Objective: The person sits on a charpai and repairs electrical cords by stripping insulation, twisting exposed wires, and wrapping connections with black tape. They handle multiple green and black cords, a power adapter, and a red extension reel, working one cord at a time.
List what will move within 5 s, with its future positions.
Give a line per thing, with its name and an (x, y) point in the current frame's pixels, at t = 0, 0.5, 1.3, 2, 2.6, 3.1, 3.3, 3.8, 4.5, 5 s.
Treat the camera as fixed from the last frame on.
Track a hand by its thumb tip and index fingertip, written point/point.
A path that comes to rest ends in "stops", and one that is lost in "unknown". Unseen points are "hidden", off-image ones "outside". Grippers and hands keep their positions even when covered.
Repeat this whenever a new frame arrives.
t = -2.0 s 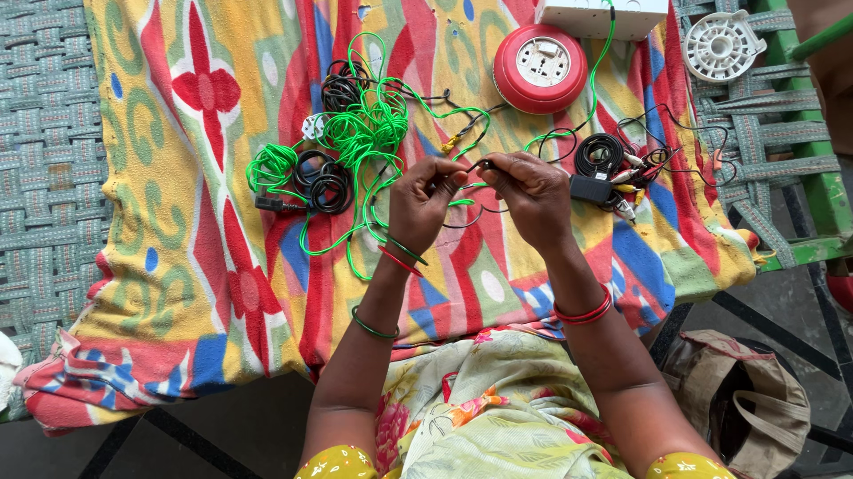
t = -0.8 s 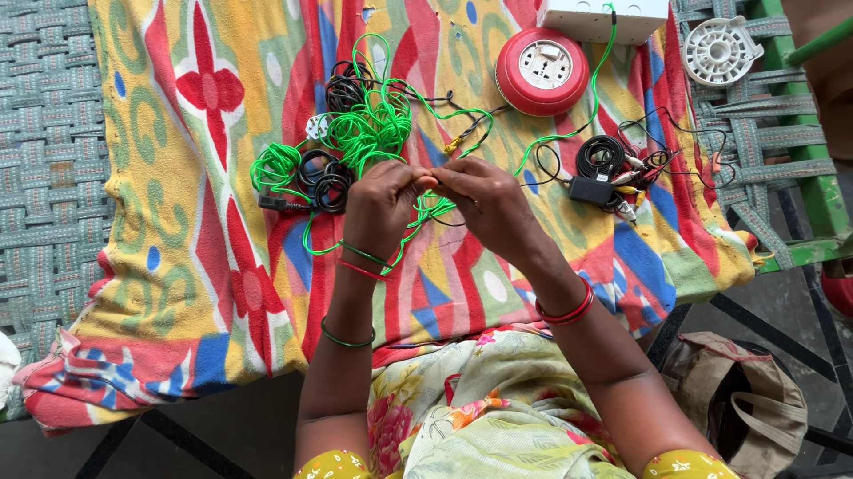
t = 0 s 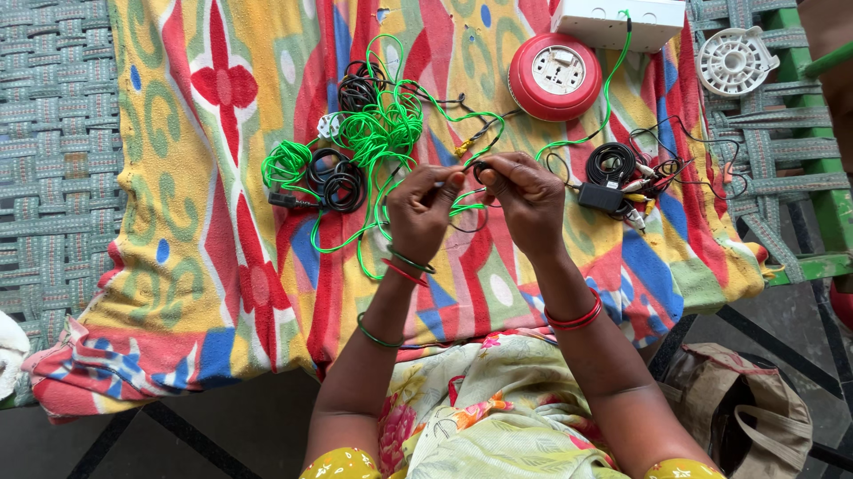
black power adapter with thin cord: (477, 168) (478, 168) (481, 171) (482, 177) (478, 176) (494, 174) (491, 171) (486, 177) (480, 189) (491, 179)
left hand: (459, 175)/(461, 169) (455, 168)/(454, 168) (457, 171)/(456, 167) (471, 169)/(468, 158) (467, 175)/(466, 160) (482, 184)/(484, 170) (472, 176)/(475, 162) (470, 173)/(473, 164) (467, 179)/(466, 177) (476, 176)/(478, 172)
right hand: (485, 175)/(482, 162) (486, 177)/(483, 164) (495, 176)/(491, 165) (487, 186)/(488, 173) (481, 184)/(486, 168) (512, 163)/(510, 159) (512, 171)/(508, 165) (490, 184)/(494, 170) (479, 200)/(479, 182) (493, 187)/(496, 172)

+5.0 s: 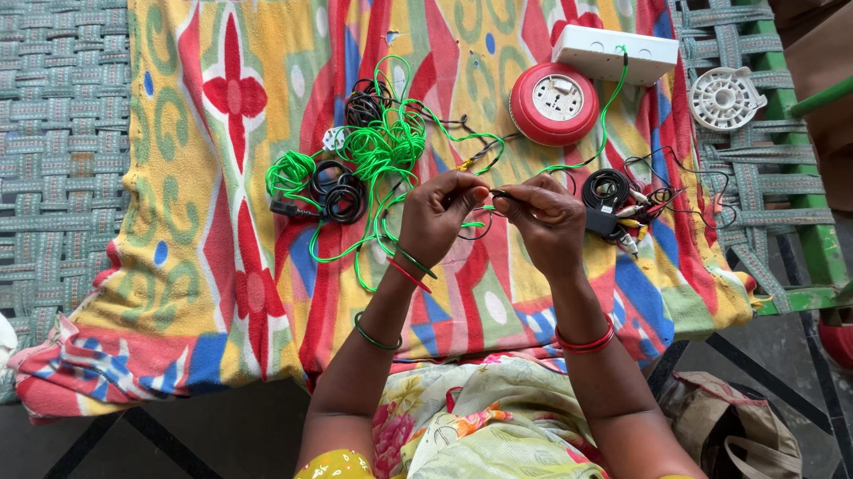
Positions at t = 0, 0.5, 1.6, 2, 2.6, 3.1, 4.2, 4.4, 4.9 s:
black power adapter with thin cord: (496, 194) (499, 181) (500, 185) (495, 197) (499, 196) (517, 185) (501, 185) stops
left hand: (482, 190)/(483, 187) (492, 193)/(491, 178) (490, 186)/(488, 174) (485, 198)/(487, 188) (487, 189)/(489, 187) (512, 198)/(507, 190) (487, 187)/(489, 175) stops
right hand: (497, 203)/(501, 188) (510, 182)/(507, 176) (514, 185)/(510, 177) (496, 206)/(492, 186) (502, 202)/(506, 190) (530, 181)/(529, 171) (506, 188)/(505, 177) (508, 187)/(508, 173) (500, 195)/(502, 177)

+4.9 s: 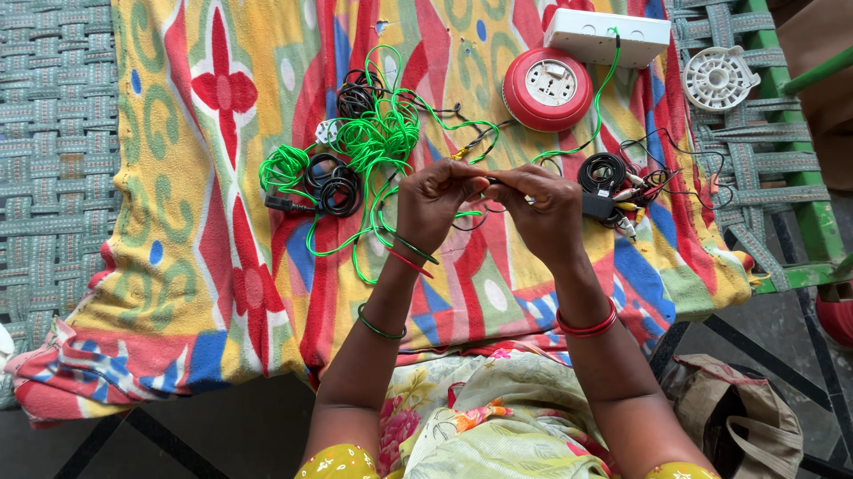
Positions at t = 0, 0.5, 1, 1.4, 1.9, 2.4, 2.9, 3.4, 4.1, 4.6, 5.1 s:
black power adapter with thin cord: (490, 182) (501, 179) (501, 182) (507, 178) (492, 187) (496, 196) (501, 181) (518, 177) (502, 195) (506, 189) (514, 187)
left hand: (477, 180)/(481, 172) (492, 189)/(490, 180) (488, 188)/(487, 177) (495, 198)/(491, 185) (476, 190)/(481, 181) (482, 194)/(486, 191) (485, 179)/(482, 176) (501, 188)/(500, 172) (487, 190)/(492, 181) (486, 188)/(499, 174) (498, 187)/(502, 174)
right hand: (491, 189)/(492, 171) (517, 175)/(511, 167) (518, 177)/(510, 170) (525, 175)/(517, 168) (503, 183)/(500, 173) (490, 209)/(485, 189) (504, 182)/(502, 172) (522, 178)/(521, 163) (497, 206)/(499, 174) (504, 194)/(508, 175) (514, 187)/(520, 177)

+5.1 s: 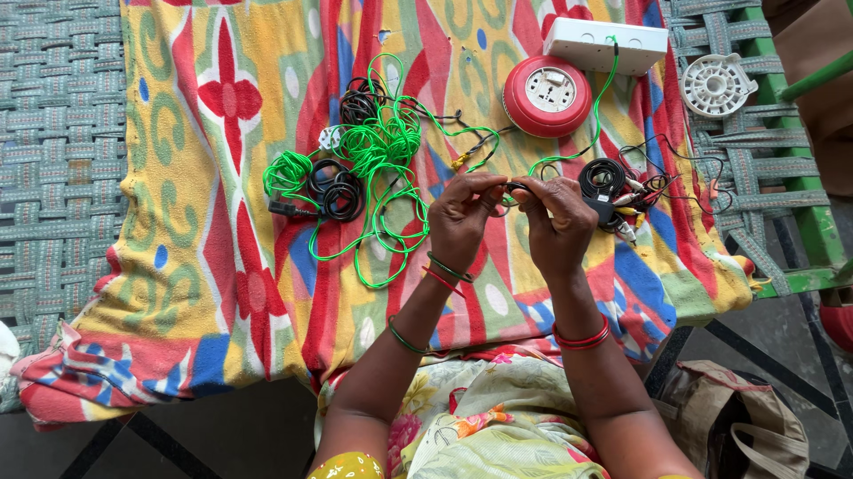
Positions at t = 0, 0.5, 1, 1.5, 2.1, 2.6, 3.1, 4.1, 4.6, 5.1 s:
black power adapter with thin cord: (513, 189) (511, 189) (501, 193) (518, 179) (502, 197) (502, 180) (502, 180) (470, 183) (479, 192) (487, 180)
left hand: (498, 189)/(501, 176) (503, 198)/(501, 178) (482, 197)/(497, 184) (506, 200)/(503, 168) (487, 197)/(491, 190) (484, 180)/(487, 168) (488, 184)/(490, 169) (459, 182)/(458, 162) (461, 192)/(477, 175) (469, 180)/(473, 160)
right hand: (514, 189)/(520, 179) (520, 192)/(512, 181) (505, 198)/(504, 172) (532, 174)/(535, 160) (498, 211)/(498, 185) (501, 185)/(507, 168) (506, 183)/(506, 172) (482, 182)/(481, 171) (484, 197)/(480, 178) (492, 183)/(492, 170)

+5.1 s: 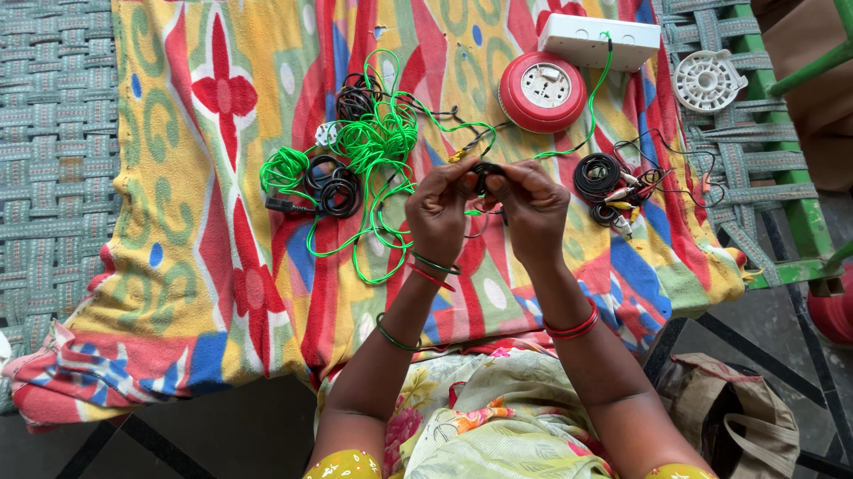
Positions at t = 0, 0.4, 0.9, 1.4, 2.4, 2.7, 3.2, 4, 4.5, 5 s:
black power adapter with thin cord: (485, 177) (487, 179) (482, 184) (485, 195) (491, 185) (491, 186) (488, 192) (492, 177) (491, 200) (484, 191)
left hand: (467, 178)/(472, 157) (472, 177)/(475, 162) (464, 185)/(472, 164) (476, 190)/(477, 186) (479, 181)/(485, 168) (477, 181)/(485, 173) (479, 188)/(480, 177) (479, 179)/(476, 161) (470, 191)/(481, 176) (471, 179)/(473, 170)
right hand: (490, 180)/(490, 167) (493, 174)/(496, 160) (494, 184)/(490, 171) (483, 202)/(480, 179) (499, 181)/(502, 169) (505, 181)/(504, 172) (493, 195)/(489, 176) (509, 182)/(506, 176) (492, 191)/(495, 181) (495, 186)/(495, 184)

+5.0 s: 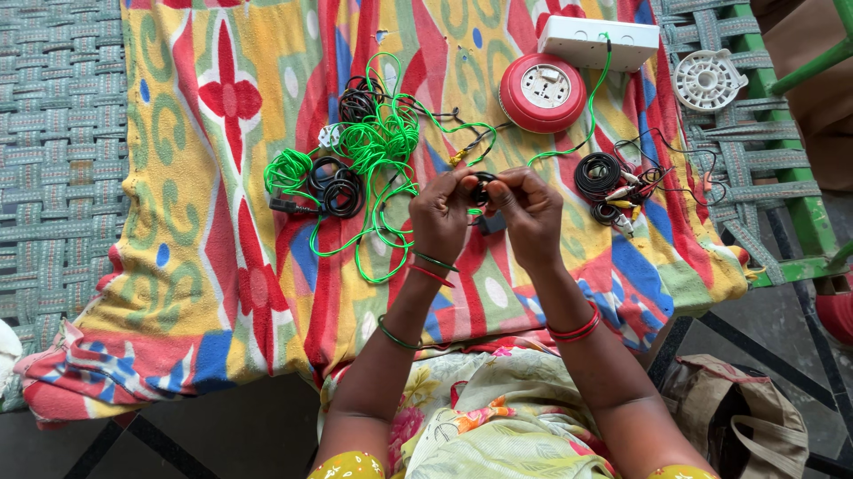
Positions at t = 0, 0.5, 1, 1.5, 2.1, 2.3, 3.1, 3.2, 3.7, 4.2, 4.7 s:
black power adapter with thin cord: (482, 190) (487, 191) (482, 196) (484, 190) (478, 212) (477, 211) (483, 196) (486, 192) (491, 177) (488, 184) (501, 175)
left hand: (469, 178)/(472, 169) (474, 179)/(479, 166) (469, 187)/(469, 173) (472, 189)/(475, 167) (475, 200)/(477, 190) (478, 186)/(475, 187) (468, 192)/(480, 175) (474, 186)/(478, 170) (480, 185)/(480, 164) (470, 188)/(479, 164) (486, 182)/(484, 163)
right hand: (493, 185)/(494, 183) (493, 178)/(497, 177) (480, 194)/(481, 180) (493, 176)/(493, 171) (483, 210)/(478, 190) (481, 202)/(480, 183) (487, 196)/(483, 181) (490, 188)/(490, 177) (508, 179)/(503, 164) (490, 193)/(493, 167) (514, 172)/(510, 161)

